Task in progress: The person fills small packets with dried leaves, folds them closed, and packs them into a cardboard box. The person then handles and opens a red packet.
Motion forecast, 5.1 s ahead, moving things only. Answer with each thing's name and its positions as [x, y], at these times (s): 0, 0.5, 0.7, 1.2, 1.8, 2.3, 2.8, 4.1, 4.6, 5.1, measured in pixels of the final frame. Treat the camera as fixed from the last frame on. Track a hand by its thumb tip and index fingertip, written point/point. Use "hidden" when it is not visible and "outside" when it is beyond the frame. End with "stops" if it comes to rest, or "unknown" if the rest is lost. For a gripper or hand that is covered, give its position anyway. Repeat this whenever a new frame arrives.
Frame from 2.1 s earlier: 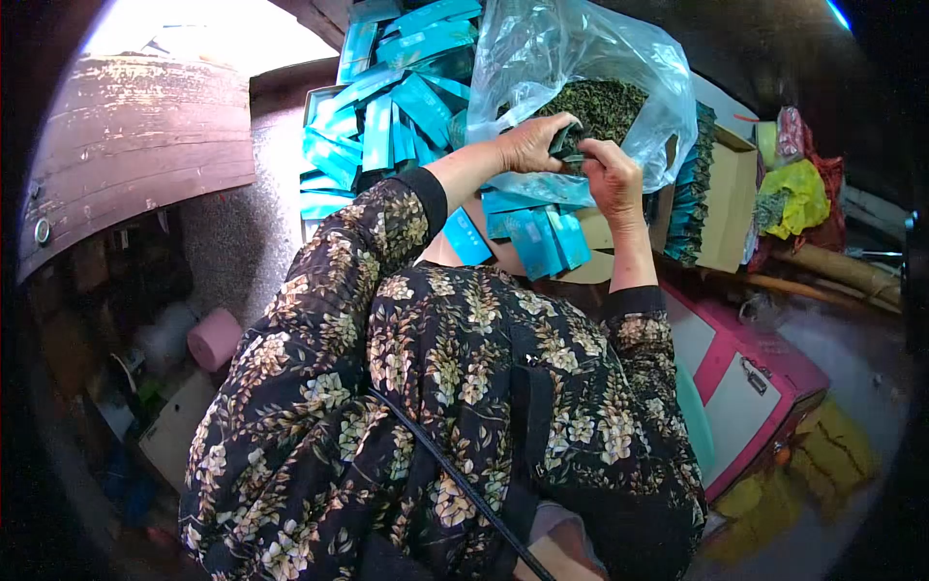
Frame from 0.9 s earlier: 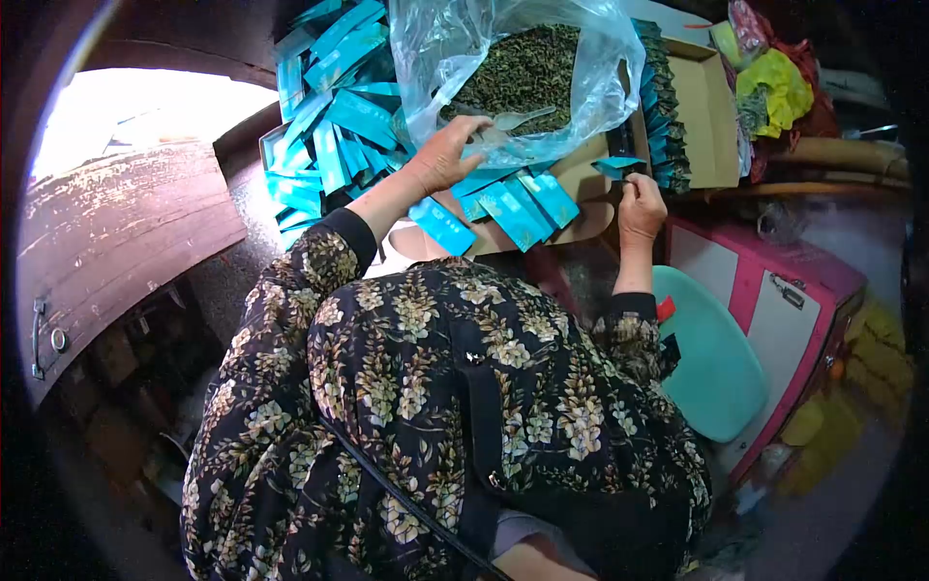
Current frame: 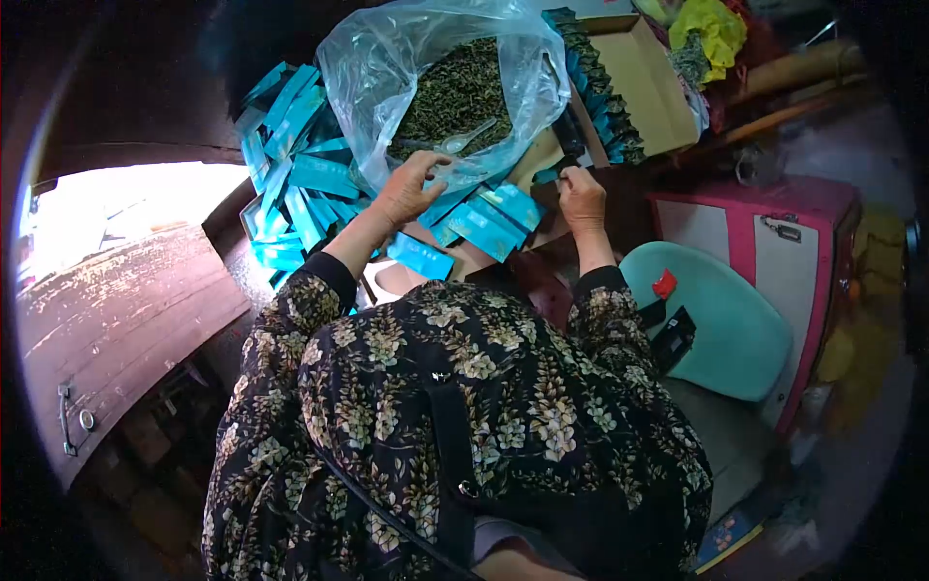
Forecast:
teal foil packet: [550, 174] [650, 180] [685, 126] [597, 22] [594, 13] [593, 10] [581, 1] hidden hidden hidden
teal foil packet: hidden hidden hidden hidden hidden hidden hidden [534, 205] [434, 190] [385, 187]
left hand: [441, 186]/[448, 160] [451, 192]/[457, 168] [459, 188]/[465, 165] [473, 196]/[476, 172] [479, 174]/[480, 153] [480, 175]/[479, 155] [465, 186]/[465, 166] [431, 238]/[431, 216] [423, 199]/[409, 171] [339, 173]/[349, 165]
right hand: [567, 177]/[566, 174] [668, 194]/[668, 188] [702, 142]/[701, 136] [611, 20]/[610, 18] [604, 19]/[598, 12] [606, 14]/[598, 6] [594, 2]/outside [551, 222]/[548, 196] [454, 210]/[439, 184] [440, 184]/[434, 170]

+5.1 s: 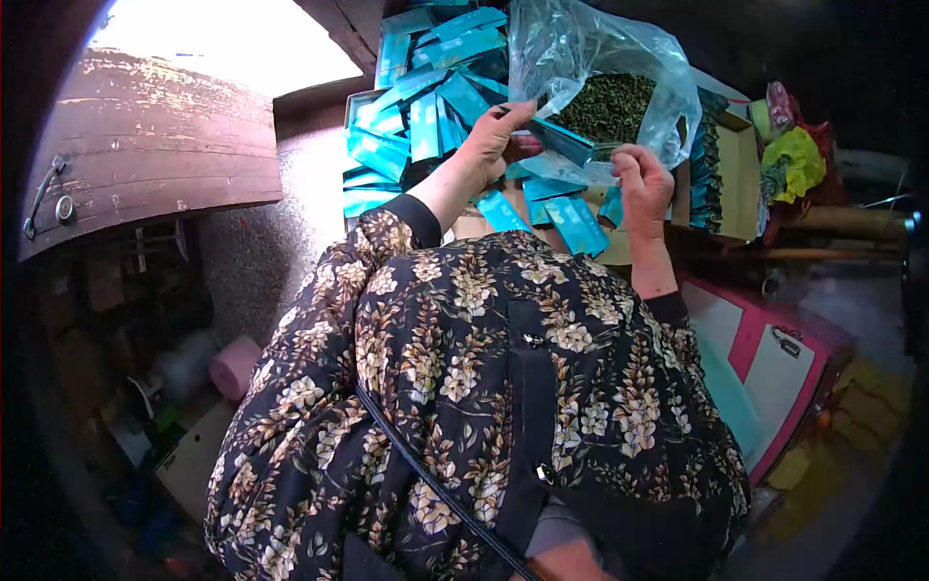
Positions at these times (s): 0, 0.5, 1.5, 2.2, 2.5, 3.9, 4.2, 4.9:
teal foil packet: [560, 141] [566, 138] [571, 150] [567, 136] [559, 138] [565, 143] [571, 142] [581, 122]
clear plastic spoon: [604, 147] hidden hidden [590, 142] [583, 140] [593, 134] [596, 113] [626, 112]
left hand: [531, 107]/[528, 107] [531, 110]/[529, 111] [572, 190]/[579, 142] [578, 180]/[570, 134] [569, 176]/[560, 136] [574, 177]/[562, 135] [581, 177]/[570, 135] [591, 153]/[573, 116]
right hand: [609, 163]/[608, 151] [572, 164]/[571, 151] [582, 179]/[581, 165] [614, 143]/[611, 142] [605, 145]/[605, 145] [606, 137]/[600, 136] [613, 122]/[609, 117] [649, 126]/[646, 116]

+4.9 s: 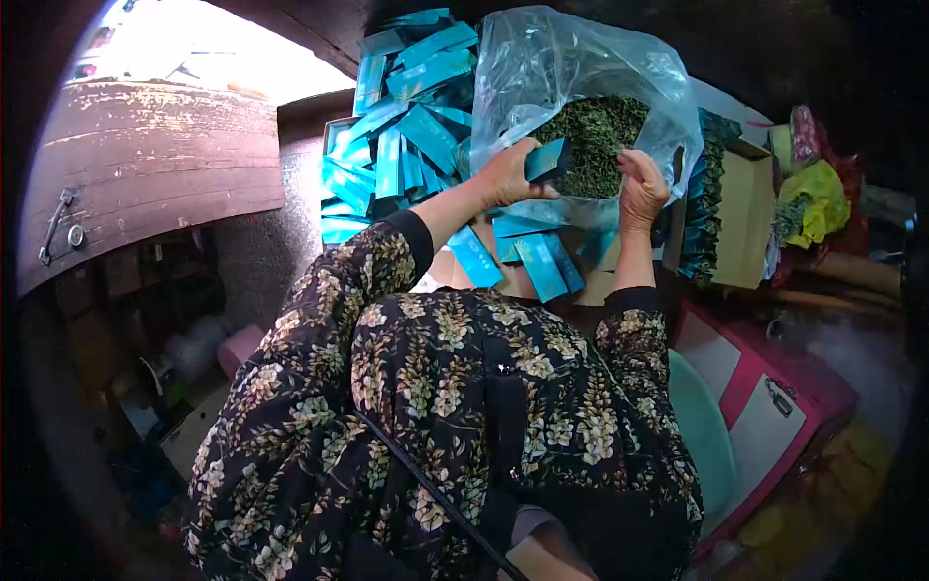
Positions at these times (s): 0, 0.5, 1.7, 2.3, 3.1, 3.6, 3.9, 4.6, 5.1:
teal foil packet: [547, 161] [554, 154] [591, 147] [564, 171] [551, 167] [556, 148] [566, 148] [581, 150] [562, 147]
clear plastic spoon: [602, 148] [598, 176] [555, 168] [597, 188] [602, 128] [611, 143] [609, 154] [581, 155] [544, 158]
left hand: [555, 198]/[542, 153] [560, 195]/[549, 142] [593, 197]/[588, 141] [568, 212]/[559, 163] [562, 203]/[552, 158] [563, 186]/[552, 142] [569, 186]/[557, 141] [581, 191]/[578, 140] [573, 195]/[566, 137]
right hand: [631, 164]/[627, 153] [635, 192]/[631, 185] [608, 150]/[606, 157] [626, 185]/[621, 185] [626, 140]/[623, 133] [641, 150]/[640, 147] [643, 162]/[644, 158] [605, 155]/[602, 156] [591, 165]/[582, 163]

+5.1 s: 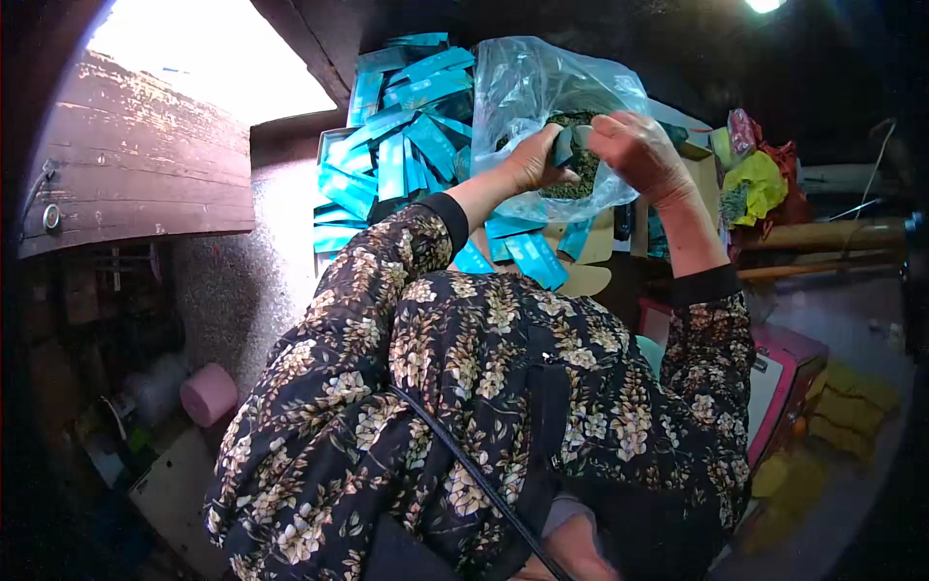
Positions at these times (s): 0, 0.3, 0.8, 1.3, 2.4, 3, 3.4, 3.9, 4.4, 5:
teal foil packet: [563, 145] [555, 148] [549, 164] [544, 162] [576, 151] [578, 145] [564, 144] [556, 148] [571, 134] [570, 139]
clear plastic spoon: [584, 135] [604, 132] [562, 174] [568, 150] [600, 149] [598, 130] [612, 133] [561, 185] stops
left hand: [573, 183]/[565, 138] [566, 186]/[559, 140] [558, 195]/[552, 149] [553, 192]/[548, 149] [578, 184]/[575, 141] [585, 180]/[581, 136] [575, 177]/[568, 137] [573, 171]/[571, 140] [580, 162]/[584, 132] [584, 170]/[590, 130]
right hand: [606, 146]/[601, 144] [634, 139]/[630, 137] [584, 179]/[579, 179] [585, 153]/[582, 147] [617, 153]/[612, 149] [613, 141]/[614, 145] [646, 145]/[640, 141] [593, 176]/[600, 147] [582, 149]/[594, 108] [569, 163]/[589, 120]

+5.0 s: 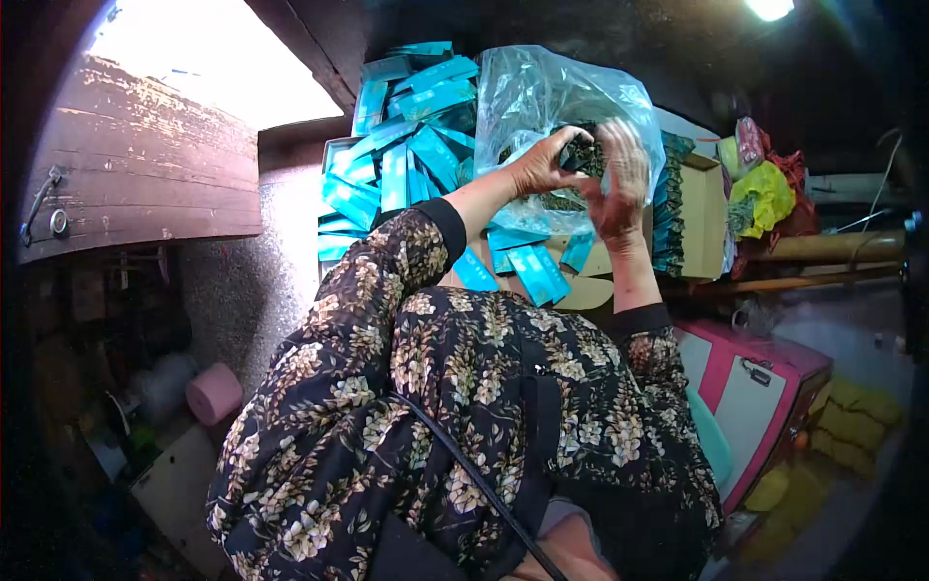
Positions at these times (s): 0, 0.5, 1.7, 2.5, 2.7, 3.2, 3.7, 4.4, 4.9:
teal foil packet: [572, 154] [577, 155] [585, 164] [583, 162] [588, 170] [628, 181] [641, 198] [636, 225] [617, 232]
left hand: [585, 186]/[592, 145] [587, 178]/[595, 138] [587, 195]/[588, 160] [587, 193]/[584, 162] [590, 203]/[590, 175] [591, 201]/[596, 196] [609, 221]/[615, 216] [590, 233]/[613, 222] [576, 237]/[579, 233]
right hand: [568, 182]/[589, 137] [607, 171]/[610, 152] [610, 179]/[604, 164] [617, 177]/[616, 159] [608, 182]/[608, 169] [669, 184]/[666, 189] [682, 210]/[679, 210] [688, 225]/[683, 216] [667, 250]/[667, 232]

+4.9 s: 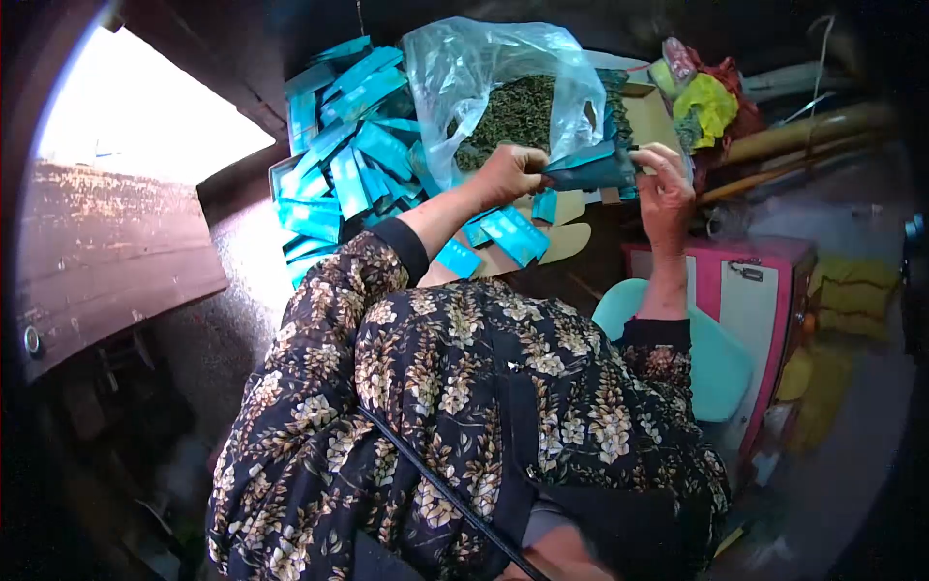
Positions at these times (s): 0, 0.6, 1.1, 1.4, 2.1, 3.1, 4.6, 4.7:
teal foil packet: [588, 167] [600, 130] [677, 101] [649, 98] [623, 89] [613, 94] hidden hidden
left hand: [548, 184]/[550, 180] [560, 145]/[562, 143] [619, 118]/[620, 113] [589, 145]/[588, 138] [555, 162]/[556, 157] [544, 170]/[543, 166] [495, 202]/[498, 195] [480, 206]/[483, 199]
right hand: [642, 170]/[639, 152] [644, 141]/[647, 133] [706, 117]/[707, 114] [669, 100]/[668, 99] [630, 84]/[629, 83] [610, 109]/[607, 101] [618, 169]/[613, 155] [578, 213]/[577, 207]

